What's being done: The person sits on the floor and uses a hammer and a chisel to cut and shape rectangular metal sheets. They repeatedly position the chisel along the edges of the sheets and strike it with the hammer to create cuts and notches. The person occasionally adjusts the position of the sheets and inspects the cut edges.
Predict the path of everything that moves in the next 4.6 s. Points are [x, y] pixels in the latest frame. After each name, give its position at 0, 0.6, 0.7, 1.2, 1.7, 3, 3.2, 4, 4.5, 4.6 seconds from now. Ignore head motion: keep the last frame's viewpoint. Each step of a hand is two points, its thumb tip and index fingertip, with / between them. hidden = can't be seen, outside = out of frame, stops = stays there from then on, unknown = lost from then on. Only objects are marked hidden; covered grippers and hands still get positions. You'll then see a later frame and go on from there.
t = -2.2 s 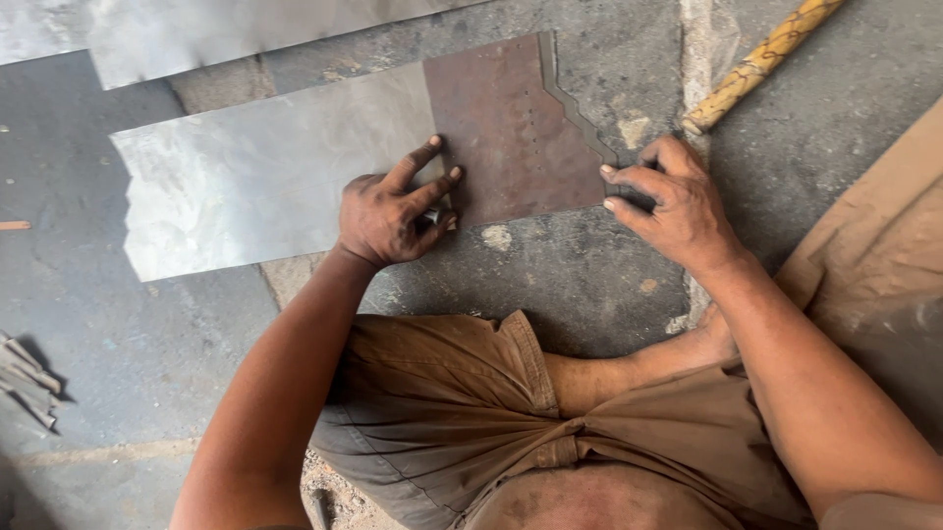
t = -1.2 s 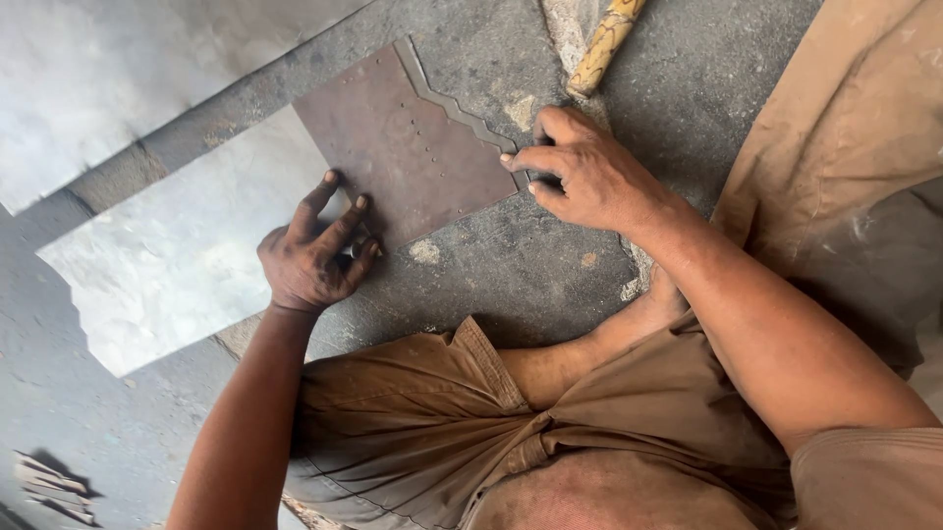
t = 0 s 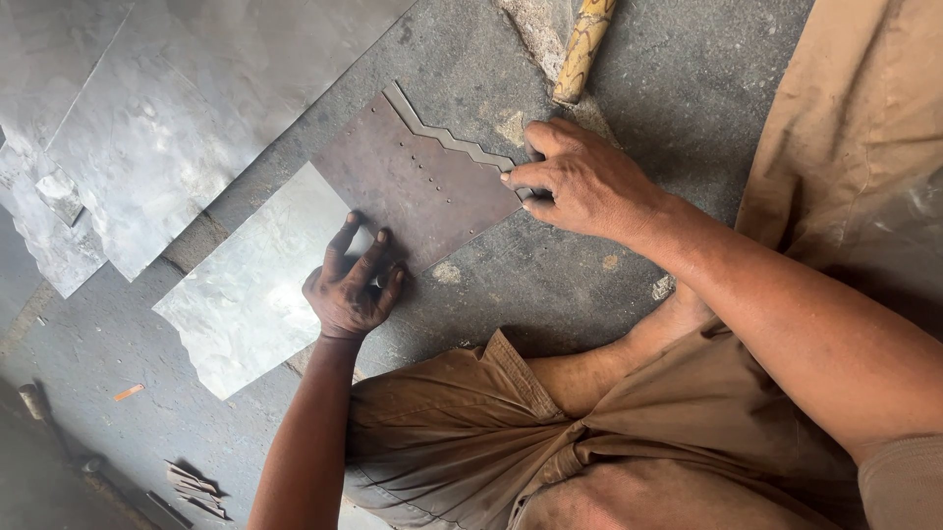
ball-peen hammer with yellow patterned handle: [592, 21] [592, 21] [592, 21] [592, 21] [592, 21] [592, 21] [592, 21] [592, 21] outside outside
left hand: [400, 265]/[385, 232] [395, 269]/[382, 233] [396, 269]/[382, 234] [396, 268]/[383, 232] [410, 274]/[383, 228] [406, 284]/[380, 238] [404, 288]/[379, 239] [399, 276]/[382, 241] [408, 259]/[389, 221] [408, 252]/[390, 214]
right hand: [531, 208]/[514, 183] [529, 208]/[515, 184] [529, 208]/[516, 184] [529, 208]/[515, 183] [524, 201]/[505, 174] [523, 201]/[506, 179] [524, 205]/[507, 184] [531, 180]/[524, 154] [581, 19]/outside [610, 12]/outside

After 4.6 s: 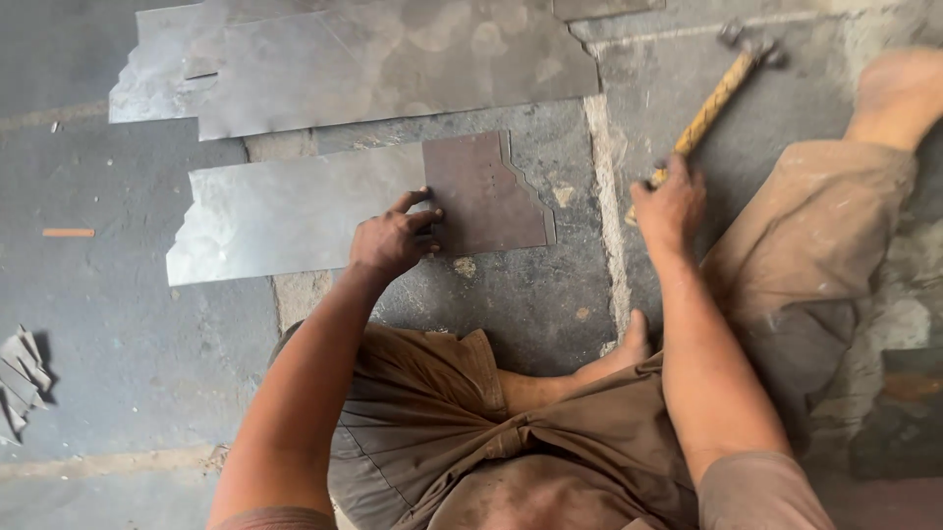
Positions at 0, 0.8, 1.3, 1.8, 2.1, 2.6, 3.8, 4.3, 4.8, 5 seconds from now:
ball-peen hammer with yellow patterned handle: [700, 125] [511, 468] [486, 484] [528, 436] [561, 416] [569, 406] [567, 404] [546, 374] [552, 329] [561, 353]
dark steel punch chisel: hidden hidden hidden hidden [430, 199] [438, 208] [441, 225] [437, 215] [435, 204] [413, 201]
left hand: [435, 248]/[439, 216] [436, 223]/[448, 204] [438, 232]/[446, 207] [441, 229]/[448, 207] [442, 202]/[431, 206] [440, 203]/[443, 199] [448, 224]/[449, 218] [458, 223]/[441, 205] [450, 191]/[443, 184] [435, 188]/[429, 184]
right hand: [636, 175]/[667, 153] [588, 476]/[574, 423] [583, 480]/[562, 426] [560, 425]/[565, 382] [556, 413]/[559, 362] [553, 409]/[547, 361] [527, 407]/[547, 371] [532, 390]/[535, 350] [540, 372]/[545, 326] [544, 386]/[552, 333]

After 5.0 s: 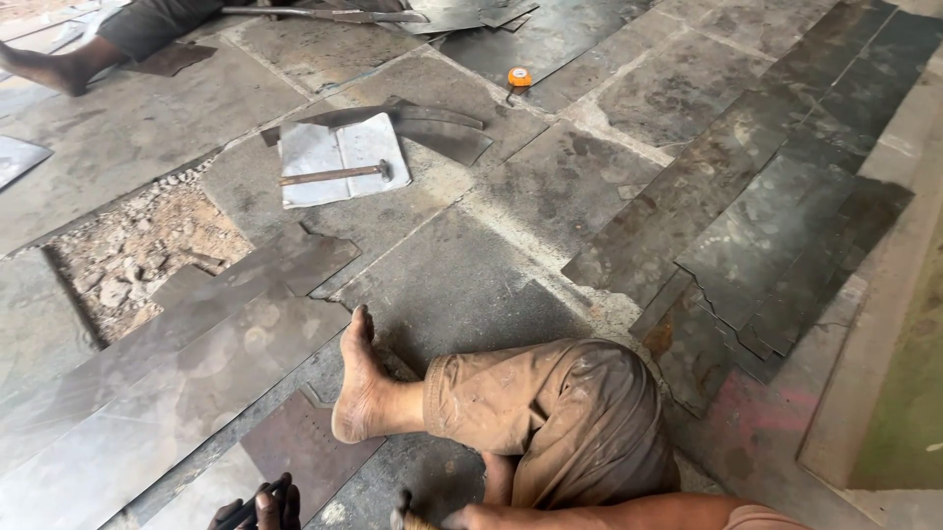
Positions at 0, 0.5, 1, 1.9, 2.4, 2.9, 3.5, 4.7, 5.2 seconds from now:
ball-peen hammer with yellow patterned handle: [421, 523] [364, 471] [401, 450] [402, 426] [400, 453] [403, 426] [401, 415] [397, 417] [419, 385]
dark steel punch chisel: [253, 505] outside [289, 502] [323, 489] [343, 475] [300, 460] [310, 461] [298, 456] [308, 450]
left hand: [267, 478]/[262, 479] [223, 520]/outside [312, 486]/[301, 478] [339, 483]/[329, 477] [349, 482]/[335, 469] [319, 457]/[309, 455] [326, 459]/[315, 455] [314, 452]/[305, 448] [322, 449]/[310, 445]
right hand: outside/[442, 514] [388, 524]/[372, 455] [413, 487]/[427, 466] [432, 478]/[425, 464] [441, 480]/[434, 445] [445, 460]/[441, 427] [439, 459]/[432, 436] [438, 453]/[431, 424] [434, 449]/[423, 423]

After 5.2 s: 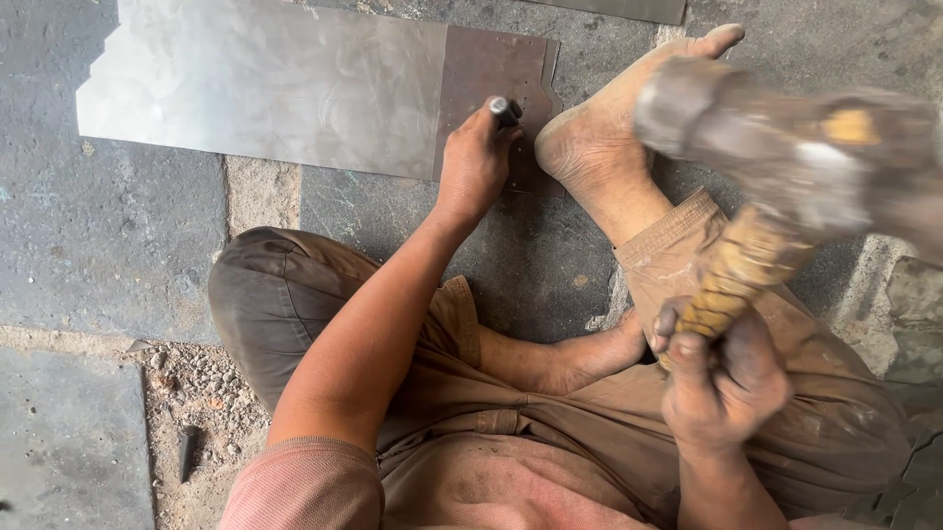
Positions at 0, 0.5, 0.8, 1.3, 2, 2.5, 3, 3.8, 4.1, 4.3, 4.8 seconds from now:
ball-peen hammer with yellow patterned handle: [748, 253] [621, 199] [647, 194] [767, 227] [647, 189] [793, 179] [610, 171] [908, 185] [867, 178] [599, 145] [687, 123]
dark steel punch chisel: [504, 113] [496, 92] [504, 92] [508, 96] [508, 76] [511, 78] [521, 79] [516, 67] [520, 69] [532, 80] [513, 41]
left hand: [515, 128]/[509, 110] [513, 110]/[506, 96] [515, 110]/[509, 96] [516, 116]/[512, 97] [518, 92]/[510, 82] [519, 97]/[512, 83] [523, 96]/[520, 77] [520, 86]/[516, 68] [521, 89]/[519, 69] [522, 96]/[526, 62] [522, 61]/[516, 48]
right hand: [674, 325]/[690, 284] [626, 278]/[652, 244] [646, 285]/[663, 247] [685, 310]/[693, 274] [645, 276]/[660, 240] [714, 302]/[722, 258] [626, 248]/[651, 216] [771, 290]/[790, 224] [731, 273]/[741, 223] [621, 213]/[644, 181] [670, 223]/[672, 185]

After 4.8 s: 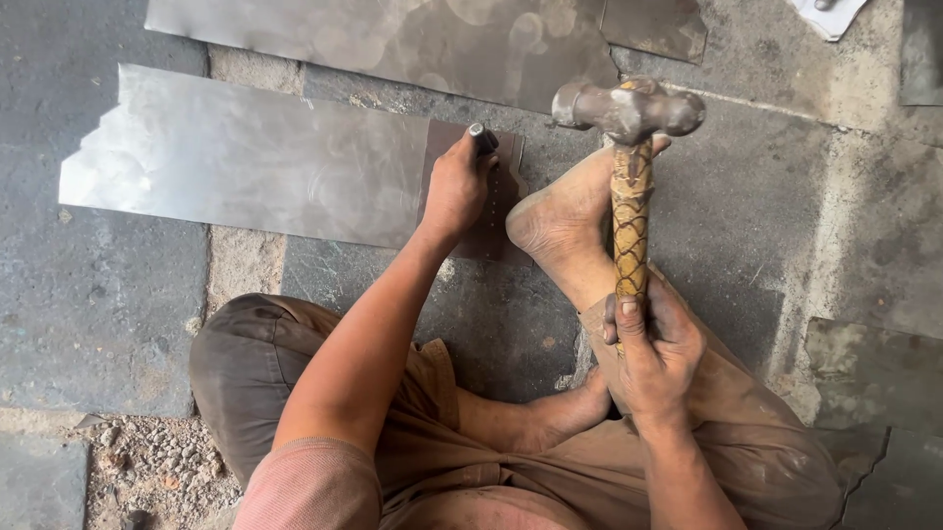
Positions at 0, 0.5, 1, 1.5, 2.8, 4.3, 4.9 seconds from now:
rusty brown perforated template plate: [495, 188] [495, 188] [495, 188] [495, 188] [495, 188] [471, 188] [581, 326]
ball-peen hammer with yellow patterned handle: [631, 218] [777, 237] [571, 215] [684, 199] [551, 405] [531, 451] [531, 451]
dark steel punch chisel: [482, 138] [488, 144] [497, 149] [477, 101] [453, 75] [379, 83] [167, 121]
left hand: [490, 154]/[484, 143] [491, 163]/[488, 145] [491, 165]/[494, 134] [491, 118]/[482, 104] [473, 73]/[457, 66] [398, 84]/[383, 87] [197, 105]/[200, 109]
right hand: [623, 300]/[622, 267] [692, 323]/[689, 279] [590, 278]/[601, 255] [661, 299]/[668, 262] [565, 444]/[556, 416] [474, 265]/[485, 216] [548, 337]/[574, 350]

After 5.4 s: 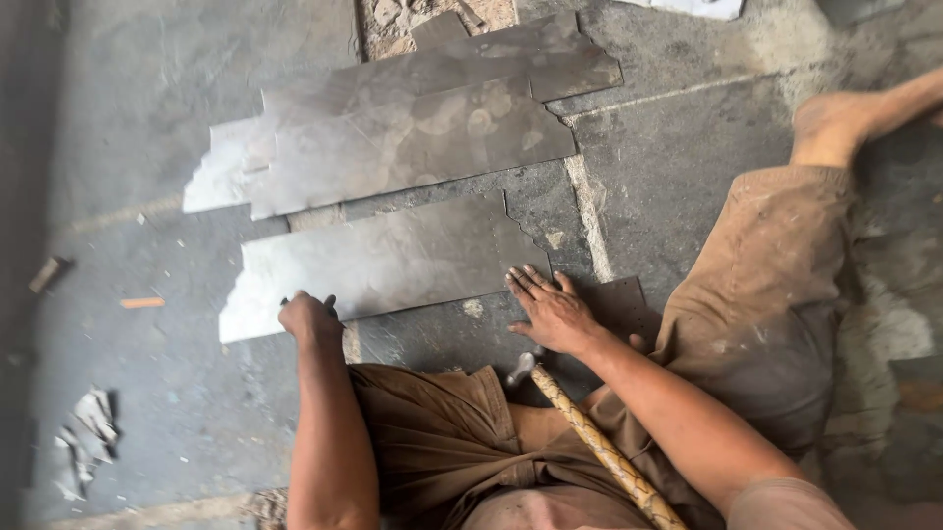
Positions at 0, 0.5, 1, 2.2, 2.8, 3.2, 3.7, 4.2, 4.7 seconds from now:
long silver metal sheet with stepped ends: [386, 265] [422, 235] [438, 233] [540, 220] [536, 228] [527, 227] [501, 225] stops
ball-peen hammer with yellow patterned handle: [592, 439] [592, 439] [592, 439] [592, 439] [592, 439] [597, 368] [535, 256] [482, 248] [483, 260]
dark steel punch chisel: [327, 303] [340, 291] [354, 278] [378, 274] [414, 257] hidden hidden hidden hidden
left hand: [296, 292]/[291, 288] [321, 273]/[325, 278] [345, 258]/[350, 263] [383, 281]/[375, 284] [409, 269]/[410, 268] [439, 267]/[443, 271] [502, 323]/[495, 302] [507, 324]/[504, 309] [505, 328]/[503, 313]
right hand: [506, 324]/[510, 272] [528, 285]/[552, 276] [564, 273]/[587, 257] [566, 267]/[584, 226] [587, 388]/[609, 351] [579, 381]/[580, 328] [530, 297]/[540, 266] [511, 279]/[505, 241] [506, 287]/[499, 248]

